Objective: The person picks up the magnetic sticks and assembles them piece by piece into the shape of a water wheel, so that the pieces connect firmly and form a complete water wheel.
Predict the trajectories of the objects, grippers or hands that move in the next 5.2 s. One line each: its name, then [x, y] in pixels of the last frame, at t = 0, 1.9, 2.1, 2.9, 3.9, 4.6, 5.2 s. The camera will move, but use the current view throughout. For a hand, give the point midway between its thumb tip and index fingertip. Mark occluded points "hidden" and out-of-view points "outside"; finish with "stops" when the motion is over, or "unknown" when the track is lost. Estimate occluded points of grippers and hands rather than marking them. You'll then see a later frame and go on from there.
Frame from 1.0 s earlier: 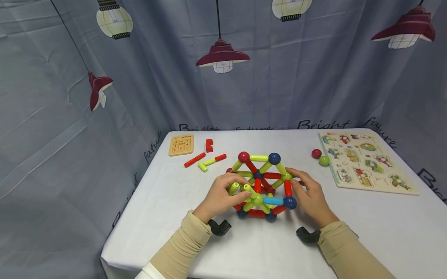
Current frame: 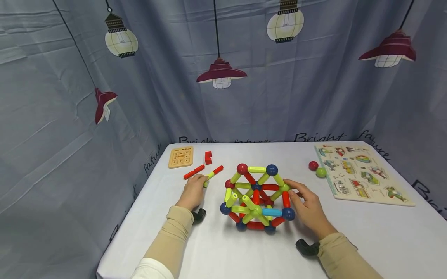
lime green magnetic stick: [205, 184] [265, 204] stops
lime green magnetic stick: [210, 175] [210, 175] [211, 175] [214, 175] [282, 202] [281, 209] [281, 209]
left hand: [210, 183] [265, 193] unknown
right hand: [291, 187] [291, 186] [292, 187] [291, 187] [292, 187] [289, 187] [323, 168]

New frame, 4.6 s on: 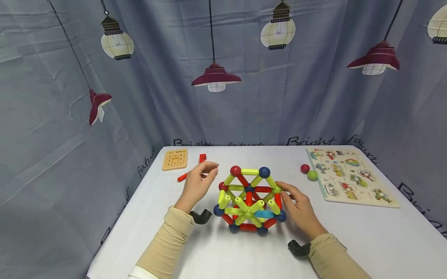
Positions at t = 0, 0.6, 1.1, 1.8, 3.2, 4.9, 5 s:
green magnetic ball: [312, 175] [310, 176] [301, 194] [267, 201] stops
red magnetic ball: [305, 169] [305, 169] [305, 169] [305, 169] [296, 184] [235, 196] [235, 196]
left hand: [224, 171] [228, 185] [228, 185] [228, 184] [228, 185] [227, 185] [225, 183]
right hand: [281, 188] [314, 170] [304, 193] [268, 202] [295, 185] [277, 161] unknown

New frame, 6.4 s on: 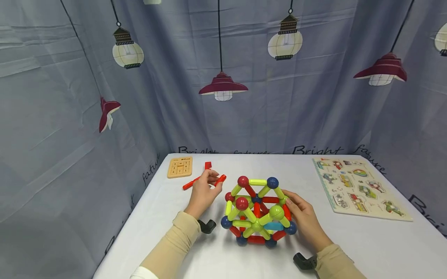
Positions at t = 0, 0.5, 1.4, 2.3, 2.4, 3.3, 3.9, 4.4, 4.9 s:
red magnetic stick: [220, 180] [239, 190] [244, 191] stops
red magnetic stick: [188, 185] [188, 185] hidden hidden [199, 183] [269, 186] [273, 191] stops
left hand: [225, 180] [242, 190] unknown

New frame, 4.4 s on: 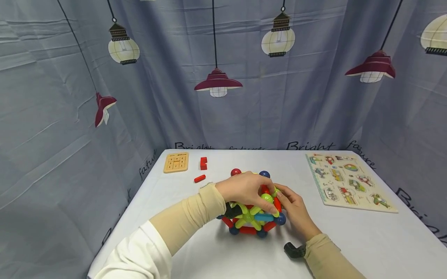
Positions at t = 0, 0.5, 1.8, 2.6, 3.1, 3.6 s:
magnetic stick-and-ball water wheel: [251, 204] [250, 203] [252, 205] [252, 204] [252, 204] [251, 193]
lime green magnetic stick: [244, 209] [244, 209] [244, 209] [244, 209] [244, 209] [241, 195]
lime green magnetic stick: [256, 210] [256, 210] [256, 210] [256, 210] [256, 210] [255, 196]
lime green magnetic stick: [275, 213] [275, 213] [275, 213] [275, 213] [275, 213] [273, 198]
green magnetic ball: [266, 200] [266, 200] [266, 200] [266, 200] [266, 200] [265, 188]
red magnetic ball: [234, 197] [234, 197] [234, 197] [234, 197] [234, 197] [236, 185]
red magnetic stick: [236, 183] [236, 183] [236, 183] [236, 183] [236, 183] [236, 173]
red magnetic stick: [265, 189] [267, 187] [267, 187] [267, 187] [267, 187] [267, 177]
red magnetic stick: [200, 178] [200, 178] [255, 199] [255, 200] [253, 201] [253, 188]
right hand: [279, 189] [280, 188] [282, 190] [281, 188] [284, 210] [271, 209]

